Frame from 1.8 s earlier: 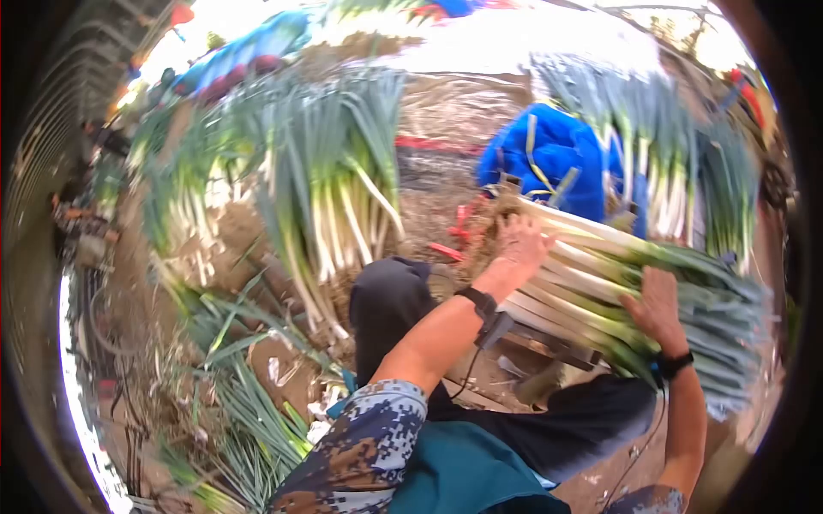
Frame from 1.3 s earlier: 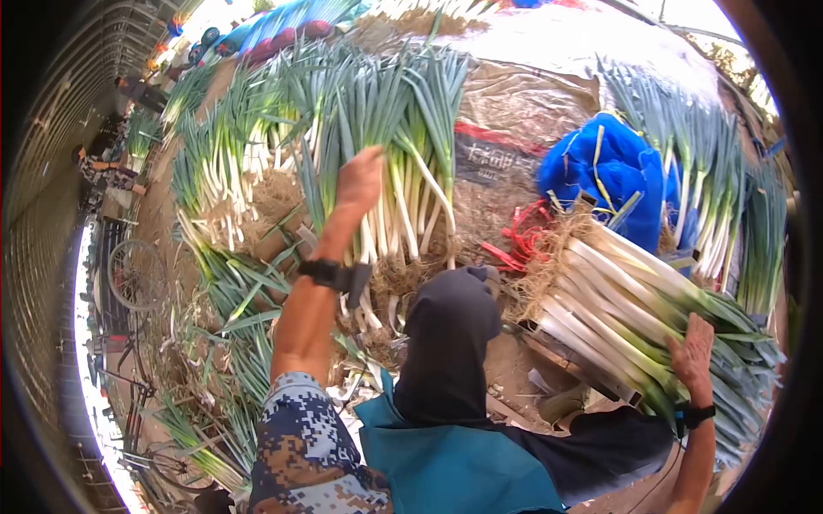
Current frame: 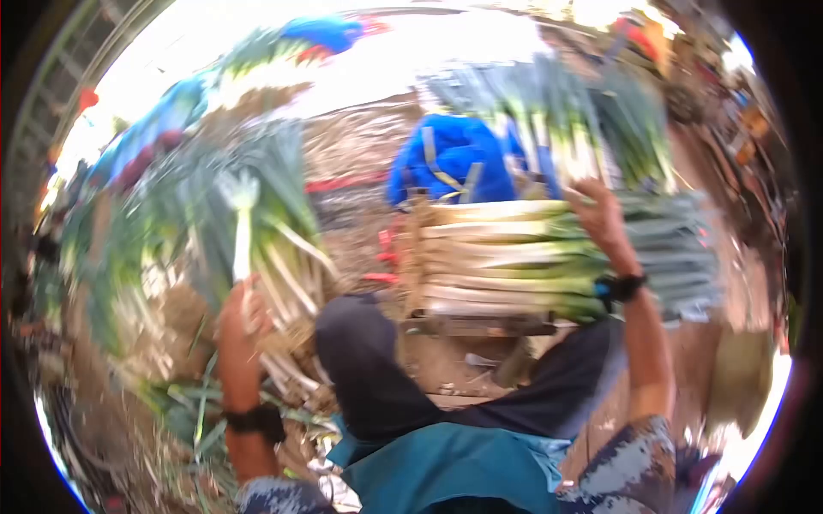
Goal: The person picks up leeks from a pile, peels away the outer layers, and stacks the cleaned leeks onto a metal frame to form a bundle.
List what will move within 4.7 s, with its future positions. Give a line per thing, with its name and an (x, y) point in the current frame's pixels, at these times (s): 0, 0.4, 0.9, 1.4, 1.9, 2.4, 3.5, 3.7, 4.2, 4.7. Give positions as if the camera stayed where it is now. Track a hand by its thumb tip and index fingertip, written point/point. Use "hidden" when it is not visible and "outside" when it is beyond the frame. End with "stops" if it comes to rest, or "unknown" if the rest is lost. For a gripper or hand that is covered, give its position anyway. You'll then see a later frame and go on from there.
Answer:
leek with white stalk and green leaves: (243, 221) (435, 207) (580, 174) (570, 202) (558, 208) (555, 206) (547, 212) stops
left hand: (239, 282)/(258, 278) (356, 451)/(384, 415) (384, 189)/(376, 167) (492, 241)/(492, 227) (488, 227)/(480, 204) (523, 242)/(521, 230) (483, 226)/(476, 221) (477, 224)/(470, 221) (471, 223)/(464, 223) (223, 262)/(226, 259)
right hand: (568, 195)/(573, 183) (466, 249)/(423, 216) (647, 198)/(649, 173) (604, 209)/(603, 196) (586, 207)/(588, 196) (583, 201)/(588, 195) (580, 238)/(590, 223) (577, 240)/(587, 218) stops

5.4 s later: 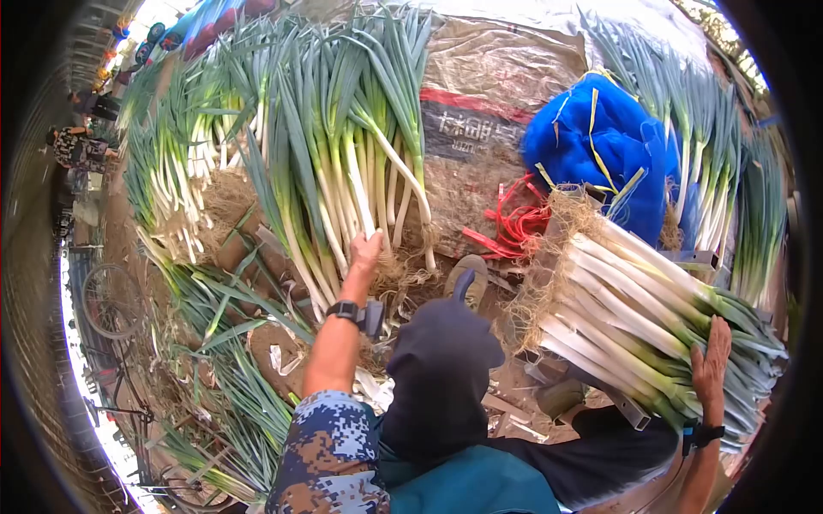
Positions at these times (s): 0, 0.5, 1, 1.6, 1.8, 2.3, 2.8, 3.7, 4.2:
leek with white stalk and green leaves: (350, 154) (345, 169) (341, 168) (278, 175) (257, 225) (238, 419) (295, 381) (757, 363) (757, 345)
left hand: (381, 231)/(378, 238) (371, 258)/(360, 265) (382, 248)/(378, 259) (271, 262)/(283, 268) (256, 312)/(273, 313) (245, 483)/(270, 471) outside/(262, 501) (506, 302)/(513, 276) (661, 292)/(655, 283)
right hand: (697, 348)/(718, 318) (698, 344)/(718, 317) (699, 346)/(717, 317) (699, 342)/(718, 313) (702, 329)/(718, 303) (278, 439)/(189, 398) (334, 342)/(331, 340) unknown

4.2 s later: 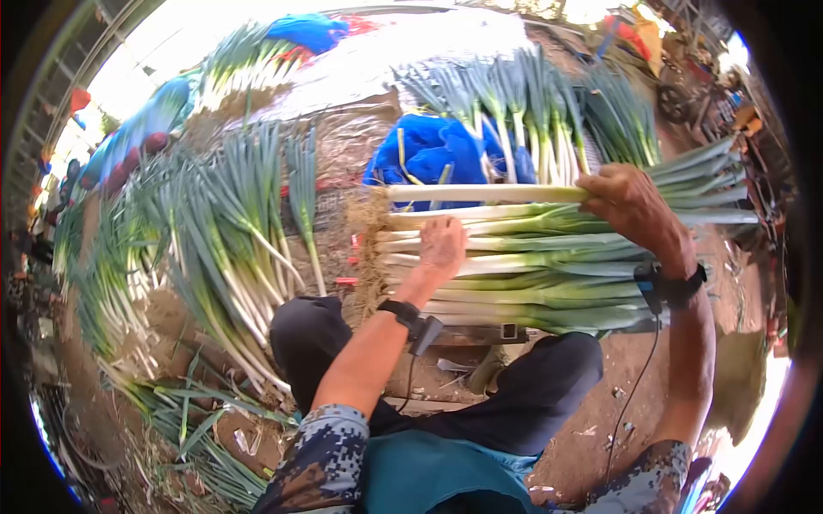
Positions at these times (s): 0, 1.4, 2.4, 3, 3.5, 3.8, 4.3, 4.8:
leek with white stalk and green leaves: (559, 194) (533, 214) (550, 214) (546, 213) (533, 215) (521, 213) stops
left hand: (464, 232)/(458, 230) (464, 248)/(460, 227) (463, 247)/(460, 226) (462, 246)/(461, 224) (460, 246)/(460, 225) (460, 245)/(460, 224) (459, 240)/(457, 224) (444, 218)/(435, 201)
right hand: (586, 206)/(588, 192) (532, 228)/(550, 218) (600, 225)/(606, 197) (600, 219)/(603, 197) (597, 229)/(599, 207) (589, 225)/(595, 222) (580, 226)/(591, 201) (573, 237)/(587, 208)

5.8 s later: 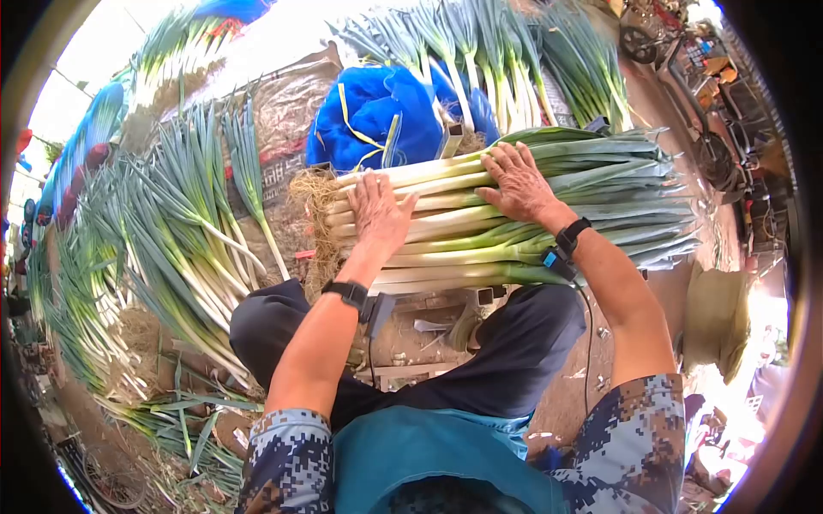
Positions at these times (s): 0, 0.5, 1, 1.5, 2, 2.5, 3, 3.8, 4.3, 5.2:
long leek with green leaves: hidden hidden hidden hidden (184, 363) (184, 363) (184, 363) (169, 347) (174, 409) (146, 390)
left hand: (412, 194)/(379, 173) (409, 205)/(377, 177) (412, 223)/(381, 192) (234, 320)/(230, 314) (354, 486)/(351, 486) (307, 424)/(309, 421) (264, 383)/(267, 385) (221, 393)/(224, 388) (249, 448)/(237, 438) (250, 482)/(237, 474)
right hand: (480, 190)/(487, 154) (545, 233)/(553, 198) (547, 230)/(555, 195) (535, 200)/(538, 197) (314, 349)/(310, 331) (322, 353)/(321, 343) (378, 351)/(377, 344) (392, 335)/(387, 327) (205, 406)/(211, 396) (81, 343)/(86, 345)

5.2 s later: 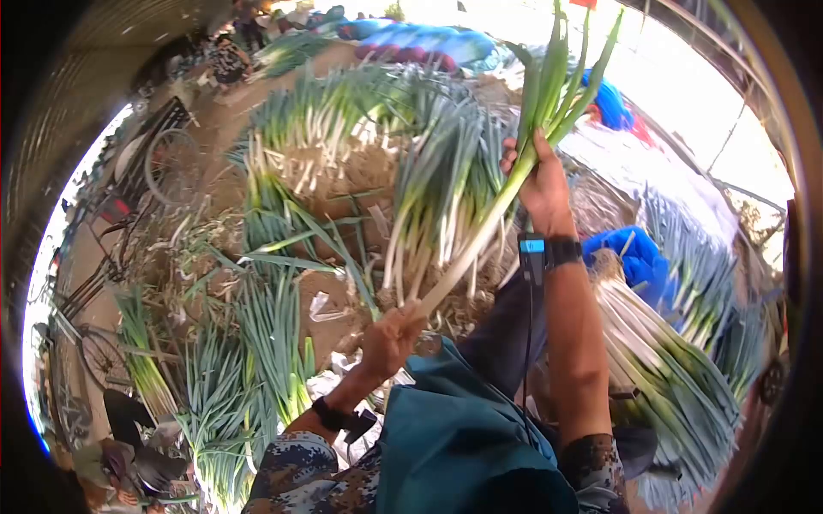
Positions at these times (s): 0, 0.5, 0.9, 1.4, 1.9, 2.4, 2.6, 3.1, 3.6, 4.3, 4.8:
long leek with green leaves: (504, 199) (569, 204) (721, 323) (661, 403) (646, 399) (652, 419) (652, 419) (651, 405) stops
left hand: (422, 321)/(419, 305) (449, 280)/(461, 297) (627, 286)/(619, 307) (594, 330)/(596, 318) (618, 361)/(626, 353) (608, 366)/(617, 362) (607, 366)/(616, 362) (610, 363)/(617, 358) (609, 363)/(619, 358) (610, 362)/(619, 357) (611, 369)/(618, 364)
right hand: (539, 135)/(524, 137) (622, 166)/(607, 162) unknown

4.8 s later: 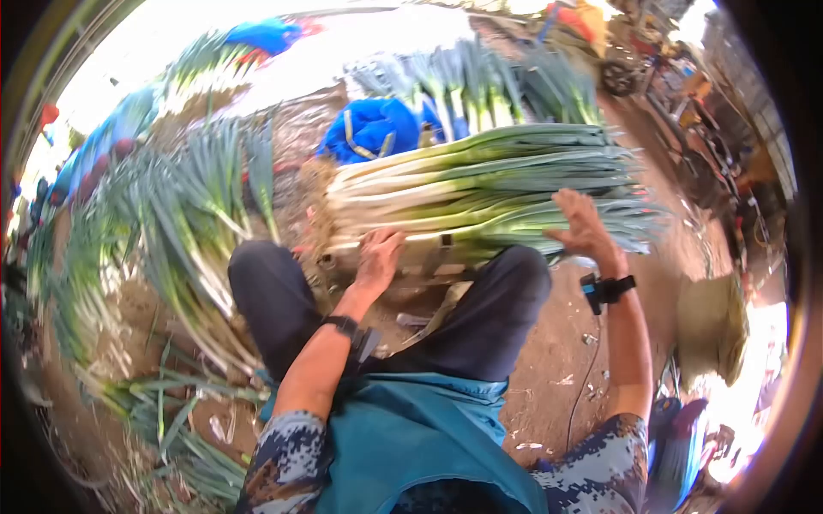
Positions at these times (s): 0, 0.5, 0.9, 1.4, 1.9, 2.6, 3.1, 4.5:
long leek with green leaves: hidden (174, 306) (174, 306) (178, 306) (162, 286) (176, 275) (431, 139) (470, 173)
left hand: (403, 247)/(404, 237) (399, 249)/(400, 239) (199, 264)/(199, 256) (220, 365)/(220, 366) (199, 328)/(200, 330) (249, 429)/(235, 419) (283, 249)/(282, 234) (376, 206)/(373, 196)
right hand: (550, 224)/(555, 190) (451, 222)/(454, 218) (457, 219)/(456, 214) (467, 213)/(466, 212) (474, 202)/(476, 205) (158, 240)/(158, 249) (528, 97)/(539, 67) (495, 181)/(491, 161)

